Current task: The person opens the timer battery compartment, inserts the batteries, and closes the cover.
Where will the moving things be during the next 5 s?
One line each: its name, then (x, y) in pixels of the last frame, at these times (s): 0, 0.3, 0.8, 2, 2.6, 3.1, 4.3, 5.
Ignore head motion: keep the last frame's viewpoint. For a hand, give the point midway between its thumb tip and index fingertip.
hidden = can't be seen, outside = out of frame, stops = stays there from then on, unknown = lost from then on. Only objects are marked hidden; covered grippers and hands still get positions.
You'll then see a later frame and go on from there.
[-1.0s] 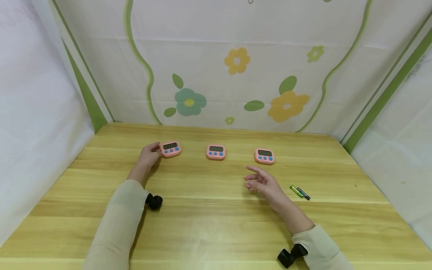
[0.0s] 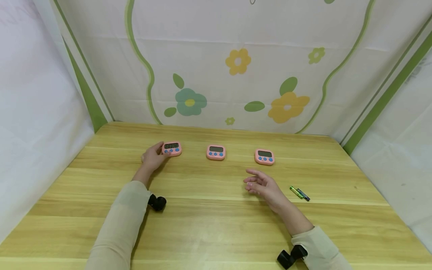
pink digital timer: (216, 152) (216, 152) (216, 152) (216, 152) (216, 154) (217, 153) (223, 176) (223, 175)
left hand: (164, 147) (163, 147) (166, 138) (211, 149) (212, 153) (213, 152) (220, 177) (216, 174)
right hand: (248, 178) (247, 179) (247, 179) (246, 182) (245, 182) (244, 177) (232, 177) (233, 177)

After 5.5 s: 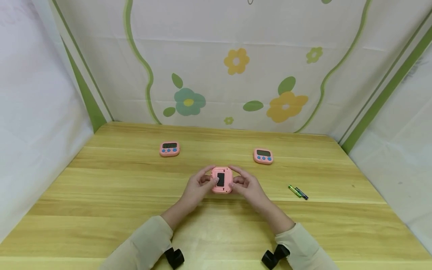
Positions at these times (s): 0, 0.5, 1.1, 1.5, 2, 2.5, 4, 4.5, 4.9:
pink battery cover: (229, 180) (231, 187) (231, 188) (233, 186) (238, 191) (246, 181) (262, 172) stops
left hand: (216, 174) (220, 180) (219, 183) (219, 181) (215, 179) stops
right hand: (229, 177) (227, 182) (228, 184) (229, 182) (238, 182) (252, 177) (274, 167) (302, 177) (309, 190)

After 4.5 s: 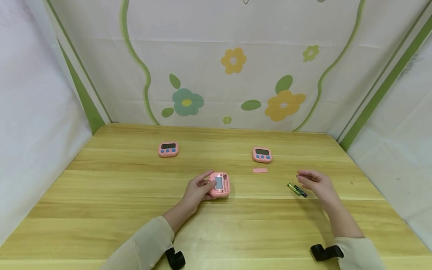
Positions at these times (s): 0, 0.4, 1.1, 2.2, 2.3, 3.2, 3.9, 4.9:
black AAA battery: (300, 191) (300, 191) (300, 191) (294, 175) (285, 173) (230, 178) (228, 183) (227, 185)
right hand: (300, 175) (307, 188) (304, 194) (299, 178) (290, 175) (235, 180) (227, 187) (227, 185)

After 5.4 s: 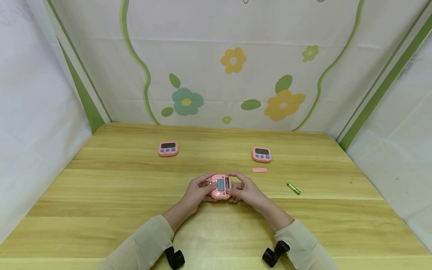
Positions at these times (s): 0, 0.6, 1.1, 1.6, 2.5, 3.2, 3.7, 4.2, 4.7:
pink battery cover: (260, 170) (260, 170) (259, 170) (258, 171) (249, 175) (238, 181) (230, 185) stops
right hand: (227, 183) (261, 167) (263, 170) (262, 173) (253, 173) (240, 176) (229, 178) (227, 180) (226, 181)

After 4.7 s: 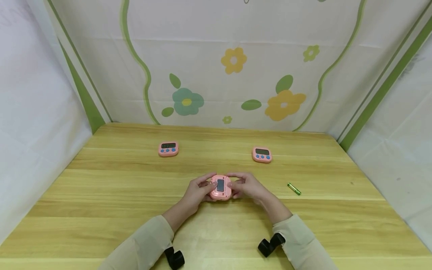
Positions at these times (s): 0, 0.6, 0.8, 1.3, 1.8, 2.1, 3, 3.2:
pink digital timer: (221, 187) (219, 185) (218, 182) (219, 179) (220, 178) (222, 178) (227, 161) (226, 155)
left hand: (216, 180) (215, 179) (213, 176) (213, 172) (212, 175) (214, 177) (211, 173) (210, 174)
right hand: (226, 181) (225, 179) (225, 180) (220, 180) (223, 179) (225, 180) (229, 162) (228, 155)

